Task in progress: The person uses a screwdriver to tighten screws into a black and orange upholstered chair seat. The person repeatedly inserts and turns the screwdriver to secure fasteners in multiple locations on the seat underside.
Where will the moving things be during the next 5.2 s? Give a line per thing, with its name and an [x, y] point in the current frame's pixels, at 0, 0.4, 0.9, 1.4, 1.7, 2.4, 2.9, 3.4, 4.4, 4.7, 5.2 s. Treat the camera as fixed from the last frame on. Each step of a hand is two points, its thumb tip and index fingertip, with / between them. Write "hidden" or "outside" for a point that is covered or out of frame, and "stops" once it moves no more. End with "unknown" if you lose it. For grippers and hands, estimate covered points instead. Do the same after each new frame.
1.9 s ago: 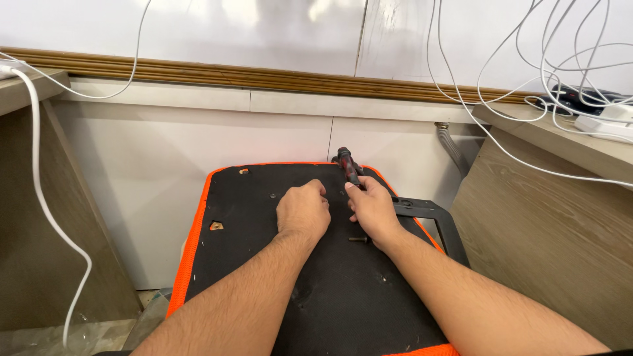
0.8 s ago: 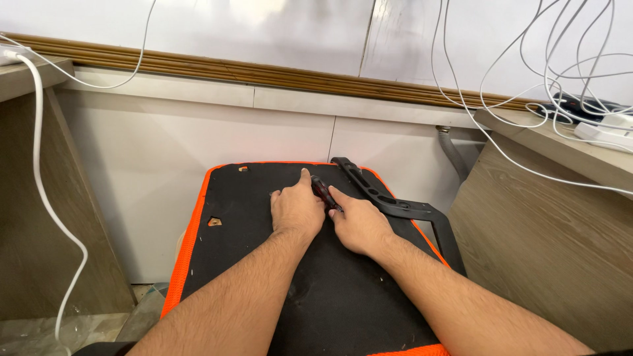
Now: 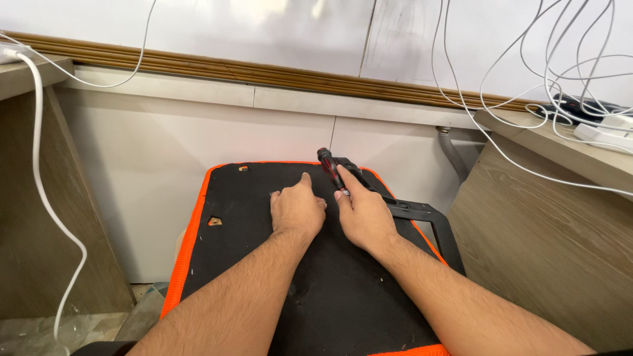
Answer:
red and black screwdriver: [335, 177] [331, 184] [328, 191] [326, 195] [325, 198] [325, 198] [353, 178] [351, 180] [350, 179] [346, 180] [369, 161]
left hand: [322, 203]/[305, 177] [322, 205]/[315, 199] [320, 205]/[314, 199] [318, 207]/[311, 194] [314, 208]/[300, 181] [312, 212]/[304, 187] [331, 216]/[330, 195] [333, 216]/[328, 206] [326, 212]/[322, 207] [316, 199]/[314, 197] [316, 203]/[314, 202]
right hand: [340, 198]/[344, 173] [339, 203]/[340, 178] [331, 204]/[332, 178] [333, 210]/[332, 185] [333, 211]/[332, 185] [333, 210]/[331, 189] [353, 190]/[358, 176] [352, 191]/[356, 179] [351, 193]/[354, 182] [349, 194]/[352, 183] [365, 176]/[365, 163]

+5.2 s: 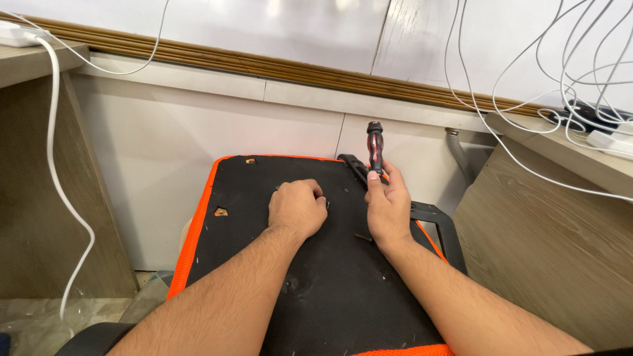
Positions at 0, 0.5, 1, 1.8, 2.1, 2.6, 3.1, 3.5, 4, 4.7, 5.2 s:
red and black screwdriver: [376, 160] [358, 173] [365, 169] [357, 173] [395, 162] [392, 177] [392, 184] [395, 179] [394, 183] [396, 181] [391, 169]
dark metal bolt: [363, 237] [363, 237] [363, 237] [363, 237] [363, 237] [341, 215] [340, 248] [340, 248] [353, 256] [329, 221] [317, 203]
left hand: [322, 199]/[319, 198] [334, 210]/[331, 209] [331, 219]/[328, 212] [339, 215]/[331, 213] [337, 216]/[330, 213] [335, 210]/[324, 211] [327, 211]/[322, 209] [345, 219]/[331, 221] [346, 262]/[342, 252] [330, 212]/[328, 208] [313, 203]/[316, 198]
right hand: [371, 175]/[372, 163] [356, 187]/[361, 177] [364, 182]/[359, 195] [355, 186]/[354, 196] [386, 173]/[386, 171] [378, 174]/[377, 175] [391, 173]/[381, 180] [380, 175]/[380, 177] [380, 177]/[380, 182] [381, 174]/[383, 176] [378, 163]/[376, 165]

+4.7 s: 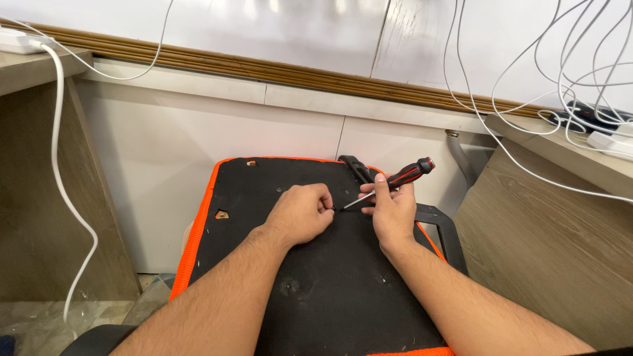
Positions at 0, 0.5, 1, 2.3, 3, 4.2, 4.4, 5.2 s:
red and black screwdriver: [396, 182] [390, 170] [379, 154] [365, 145] [361, 146] stops
dark metal bolt: [327, 223] [315, 205] [312, 203] stops
left hand: [329, 214]/[327, 210] [313, 205]/[315, 200] [317, 209]/[314, 200] stops
right hand: [380, 175]/[383, 178] [377, 165]/[375, 167] [366, 153]/[366, 155] [369, 119]/[369, 113] [378, 103]/[367, 118] [389, 104]/[361, 128] [391, 105]/[363, 132] [392, 108]/[366, 130]

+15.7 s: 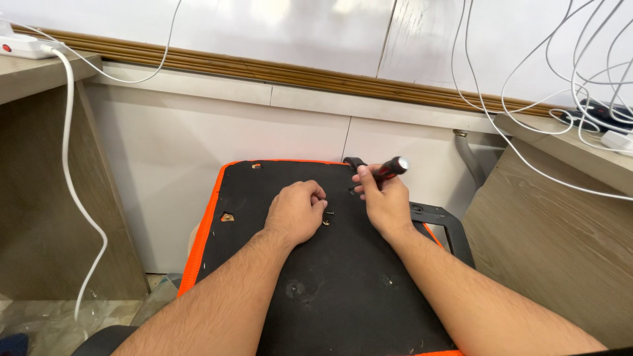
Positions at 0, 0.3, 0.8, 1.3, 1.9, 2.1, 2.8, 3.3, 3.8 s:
red and black screwdriver: [381, 173] [395, 176] [379, 183] [388, 180] [395, 177] [396, 177] [388, 178] [397, 177] [399, 180]
left hand: [322, 205]/[320, 201] [324, 203]/[322, 198] [320, 204]/[320, 196] [321, 199]/[317, 188] [322, 194]/[320, 182] [325, 195]/[323, 183] [325, 200]/[323, 193] [329, 201]/[329, 194] [336, 211]/[334, 198]
right hand: [362, 167]/[362, 172] [384, 163]/[373, 170] [365, 175]/[355, 182] [378, 169]/[365, 180] [382, 164]/[370, 175] [382, 165]/[370, 177] [374, 168]/[364, 177] [382, 167]/[378, 170] [390, 168]/[379, 171]

